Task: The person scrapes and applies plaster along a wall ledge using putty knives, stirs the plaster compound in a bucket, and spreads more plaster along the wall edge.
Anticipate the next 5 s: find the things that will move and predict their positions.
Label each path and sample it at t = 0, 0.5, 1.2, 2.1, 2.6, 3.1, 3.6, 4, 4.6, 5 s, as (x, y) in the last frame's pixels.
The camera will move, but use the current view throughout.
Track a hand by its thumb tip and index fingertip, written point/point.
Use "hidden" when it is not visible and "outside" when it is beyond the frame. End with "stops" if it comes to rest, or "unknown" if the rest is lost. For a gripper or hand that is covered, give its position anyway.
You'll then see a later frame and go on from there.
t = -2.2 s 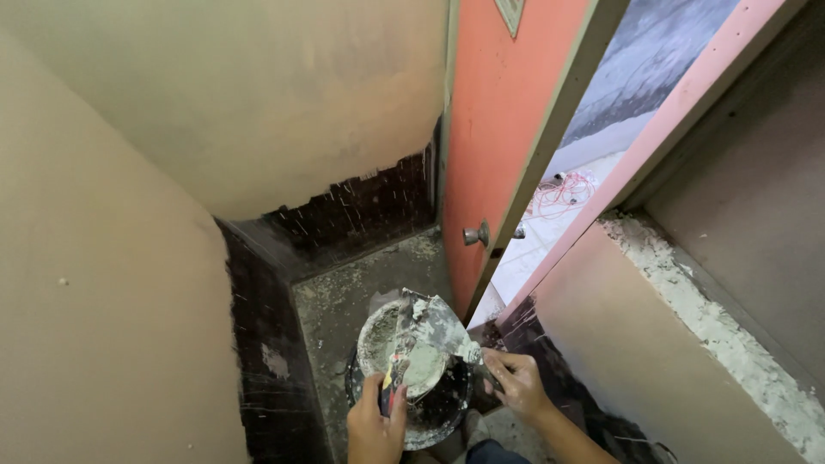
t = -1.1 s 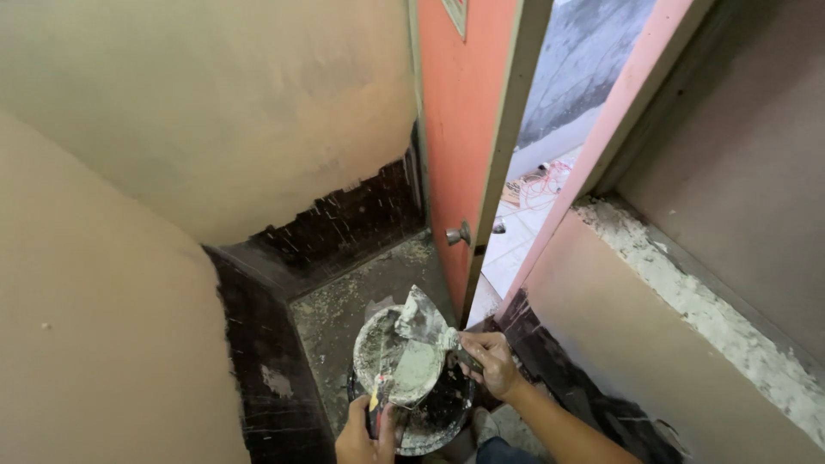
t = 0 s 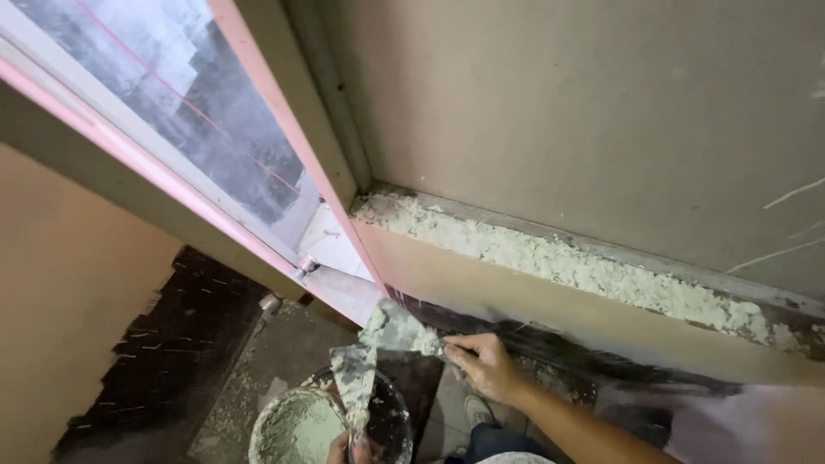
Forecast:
wide putty knife with yellow-black handle: (420, 339) (475, 283) (511, 235) (478, 226) (475, 228) (463, 226) (464, 226) (467, 227) (476, 230) (477, 232)
narrow putty knife with red-black handle: (356, 405) (378, 339) (395, 314) (381, 298) (390, 284) (391, 277) (393, 271) stops
left hand: (362, 437)/(359, 425) (384, 373)/(383, 367) (404, 339)/(404, 340) (385, 328)/(382, 322) (392, 312)/(387, 309) (392, 303)/(390, 301) (394, 297)/(393, 294) stops
right hand: (449, 351)/(440, 343) (502, 299)/(493, 293) (531, 260)/(531, 246) (494, 249)/(502, 233) (489, 249)/(495, 231) (476, 246)/(479, 229) (478, 246)/(480, 229) (480, 246)/(484, 229) (487, 249)/(492, 231) (488, 252)/(495, 233)

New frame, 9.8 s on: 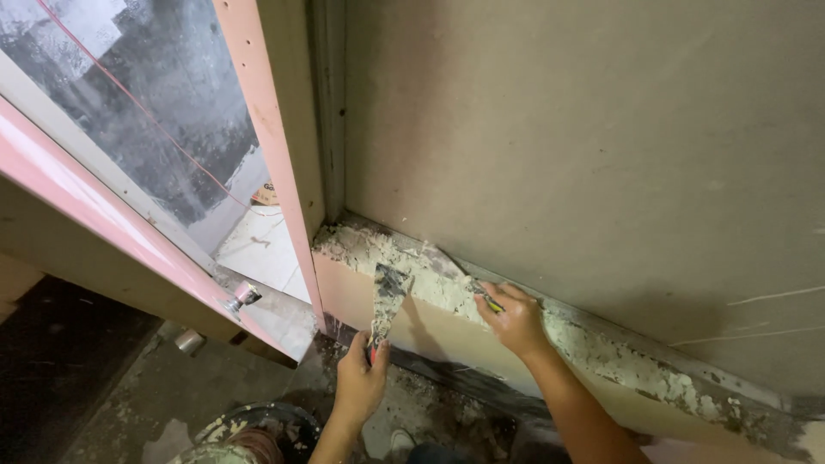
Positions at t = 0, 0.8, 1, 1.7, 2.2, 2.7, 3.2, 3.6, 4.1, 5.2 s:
wide putty knife with yellow-black handle: (462, 277) (464, 273) (466, 277) (467, 279) (470, 280) (469, 277) (464, 274) (476, 277) (477, 284) (455, 296)
narrow putty knife with red-black handle: (384, 313) (383, 310) (385, 310) (384, 309) (385, 310) (385, 310) (386, 309) (386, 311) (384, 312) (424, 330)
left hand: (384, 342)/(377, 336) (384, 341)/(380, 337) (385, 341)/(381, 336) (383, 341)/(377, 334) (385, 340)/(380, 333) (385, 341)/(379, 334) (386, 341)/(382, 334) (386, 342)/(380, 336) (385, 344)/(379, 337) (429, 355)/(424, 348)
right hand: (478, 299)/(484, 284) (480, 296)/(485, 281) (481, 299)/(486, 284) (484, 300)/(491, 285) (485, 300)/(494, 283) (486, 297)/(494, 281) (483, 295)/(491, 281) (492, 300)/(500, 287) (492, 306)/(500, 292) (472, 336)/(473, 316)

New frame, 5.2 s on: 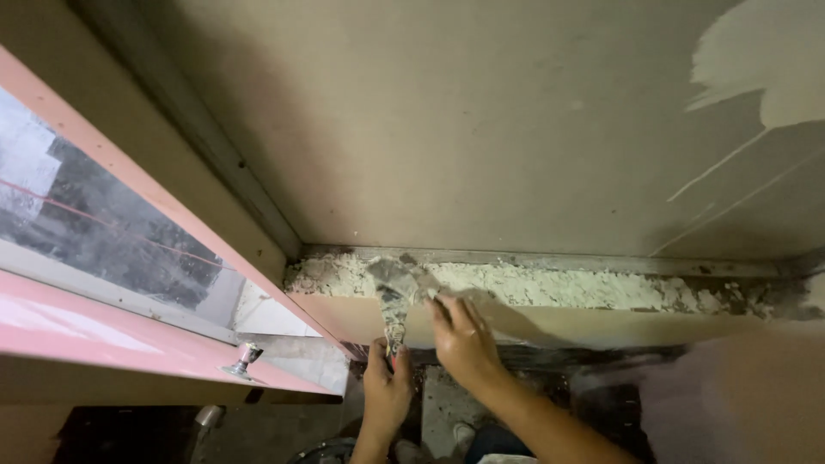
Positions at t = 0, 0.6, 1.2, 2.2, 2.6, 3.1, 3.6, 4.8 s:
wide putty knife with yellow-black handle: (411, 286) (449, 297) (438, 278) (443, 300) (433, 299) (431, 268) (415, 286) (425, 266)
narrow putty knife with red-black handle: (394, 326) (405, 319) (402, 315) (381, 301) (380, 299) (381, 308) (370, 300) (370, 304)
left hand: (404, 348)/(399, 343) (414, 344)/(412, 340) (412, 347)/(402, 335) (382, 337)/(364, 315) (380, 334)/(366, 317) (371, 349)/(358, 329) (366, 338)/(354, 317) (357, 343)/(352, 322)
right hand: (439, 318)/(432, 299) (462, 320)/(463, 299) (464, 302)/(454, 303) (480, 326)/(459, 307) (464, 329)/(460, 313) (451, 293)/(453, 274) (447, 315)/(433, 299) (447, 293)/(449, 268)

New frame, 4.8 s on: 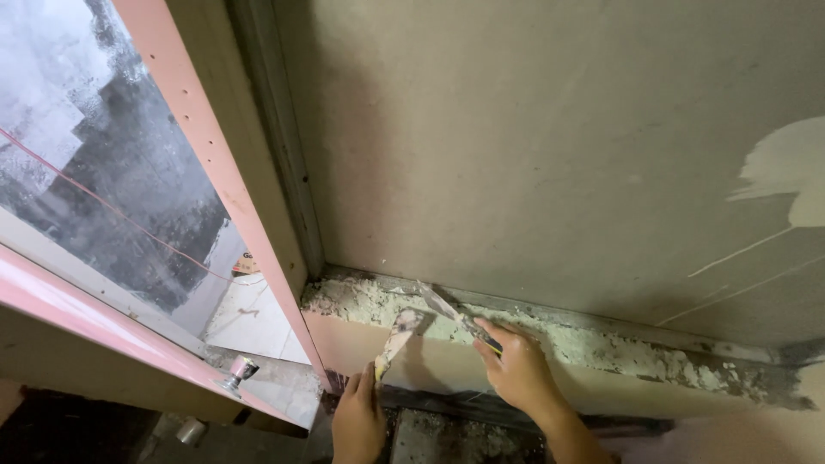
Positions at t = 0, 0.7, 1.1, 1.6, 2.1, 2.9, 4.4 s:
wide putty knife with yellow-black handle: (456, 316) (448, 342) (451, 357) (436, 318) (433, 314) (441, 311) (479, 368)
narrow putty knife with red-black handle: (392, 347) (402, 349) (405, 362) (389, 379) (379, 375) (378, 364) (424, 374)
left hand: (376, 387)/(372, 364) (389, 378)/(407, 384) (389, 381)/(409, 398) (375, 408)/(398, 413) (367, 403)/(389, 398) (364, 392)/(386, 389) (420, 402)/(430, 408)
right hand: (477, 345)/(479, 320) (470, 388)/(460, 361) (481, 388)/(470, 370) (456, 345)/(458, 321) (454, 343)/(456, 320) (462, 343)/(463, 321) (508, 413)/(505, 387)

